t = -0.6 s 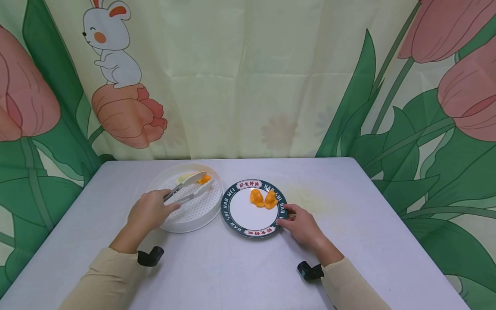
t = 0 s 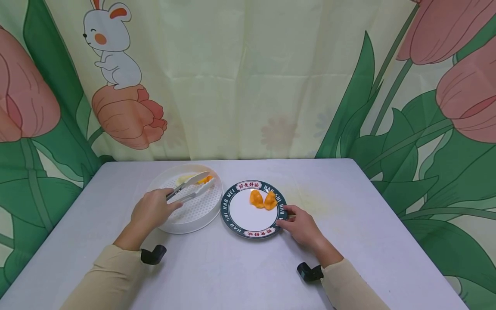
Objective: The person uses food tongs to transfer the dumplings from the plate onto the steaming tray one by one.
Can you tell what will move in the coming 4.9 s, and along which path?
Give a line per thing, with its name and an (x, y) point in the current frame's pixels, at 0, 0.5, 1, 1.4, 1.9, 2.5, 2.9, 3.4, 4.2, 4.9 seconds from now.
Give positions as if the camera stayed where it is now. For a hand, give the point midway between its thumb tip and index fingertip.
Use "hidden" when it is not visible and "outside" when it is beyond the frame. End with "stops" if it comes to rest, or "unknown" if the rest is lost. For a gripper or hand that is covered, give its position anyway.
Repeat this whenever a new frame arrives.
white and metal food tongs: (189, 189) (191, 189) (192, 185) (207, 190) (230, 203) (237, 205) (238, 205) (240, 206) (236, 208) (234, 207)
left hand: (178, 201) (179, 201) (180, 197) (195, 201) (216, 214) (223, 217) (225, 219) (228, 219) (226, 220) (223, 218)

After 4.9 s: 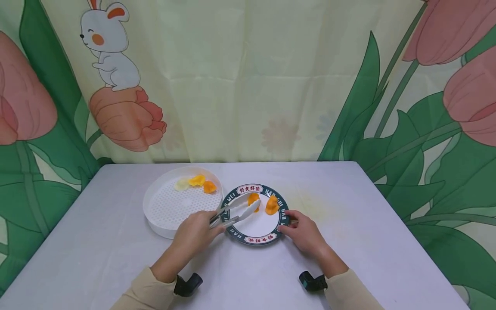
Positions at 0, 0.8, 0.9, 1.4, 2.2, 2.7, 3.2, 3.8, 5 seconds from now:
white and metal food tongs: (234, 212) (230, 206) (226, 205) (203, 196) (183, 194) (174, 193) (164, 195) (174, 198) (177, 195)
orange dumpling: (253, 201) (251, 193) (247, 191) (225, 181) (205, 177) (195, 176) (185, 178) (194, 185) (191, 189)
left hand: (223, 224) (218, 220) (215, 218) (191, 211) (171, 210) (160, 209) (150, 210) (159, 212) (163, 211)

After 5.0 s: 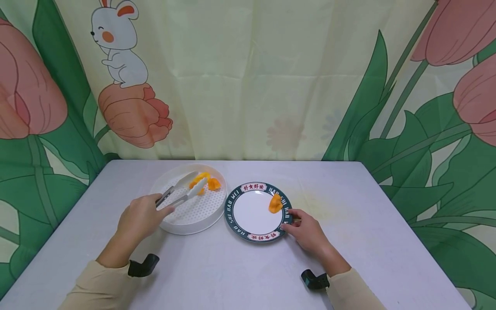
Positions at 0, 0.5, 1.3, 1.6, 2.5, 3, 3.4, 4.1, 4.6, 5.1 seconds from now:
white and metal food tongs: (182, 191) (201, 193) (245, 209) (252, 211) (254, 211) (235, 205) (217, 202) (192, 201) (187, 202) (187, 203)
orange dumpling: (275, 203) (275, 203) (275, 203) (275, 203) (273, 201) (258, 194) (241, 188) (212, 189) (207, 190) (207, 192)
left hand: (168, 206) (189, 208) (234, 221) (240, 223) (241, 222) (224, 220) (204, 215) (179, 214) (174, 214) (173, 217)

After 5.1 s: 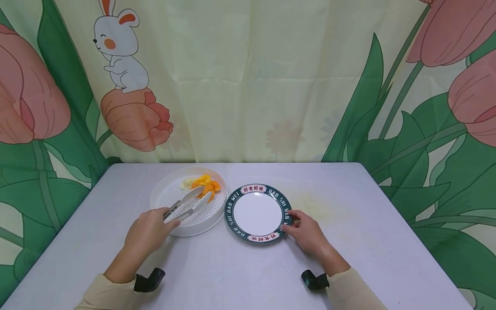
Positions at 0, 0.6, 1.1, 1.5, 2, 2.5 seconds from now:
white and metal food tongs: (188, 205) (189, 199) (200, 207) (219, 223) (225, 230) (225, 229)
left hand: (174, 219) (175, 215) (186, 221) (204, 235) (213, 242) (213, 243)

